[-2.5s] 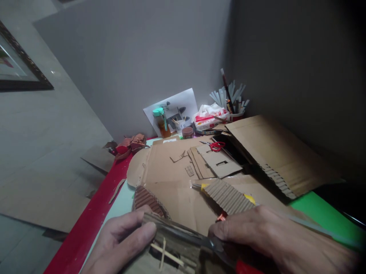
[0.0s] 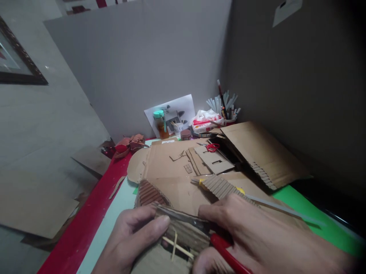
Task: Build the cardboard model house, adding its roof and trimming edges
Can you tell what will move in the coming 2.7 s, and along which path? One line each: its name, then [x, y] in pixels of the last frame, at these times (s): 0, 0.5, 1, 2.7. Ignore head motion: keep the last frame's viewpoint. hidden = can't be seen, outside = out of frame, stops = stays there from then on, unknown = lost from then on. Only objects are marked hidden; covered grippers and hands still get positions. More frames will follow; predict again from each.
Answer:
large red-handled scissors: hidden [247, 228] [245, 271] hidden

